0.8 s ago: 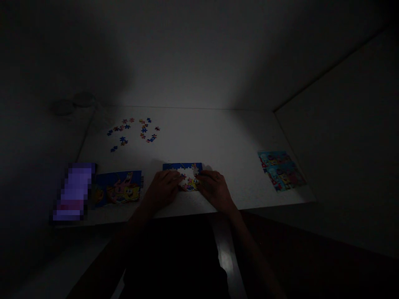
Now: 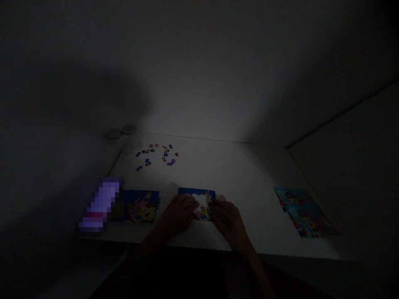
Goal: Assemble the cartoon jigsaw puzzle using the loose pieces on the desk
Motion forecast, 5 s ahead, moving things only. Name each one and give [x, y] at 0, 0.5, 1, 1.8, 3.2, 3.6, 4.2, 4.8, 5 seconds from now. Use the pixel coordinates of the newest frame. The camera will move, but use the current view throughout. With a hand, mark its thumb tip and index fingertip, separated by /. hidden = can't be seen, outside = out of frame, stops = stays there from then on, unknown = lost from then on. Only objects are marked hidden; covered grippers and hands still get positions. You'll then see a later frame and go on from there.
small jigsaw puzzle piece: [147, 164] [147, 164] [147, 164] [147, 164] [145, 166] [151, 171] [203, 194] [200, 202] [199, 202]

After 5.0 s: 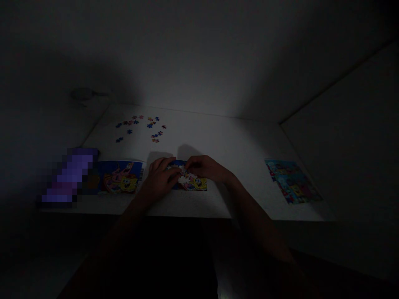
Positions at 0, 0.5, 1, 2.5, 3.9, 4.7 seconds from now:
right hand: [191, 172]/[186, 171] [187, 173]/[182, 173] [180, 169]/[182, 165] [187, 175]/[185, 174] stops

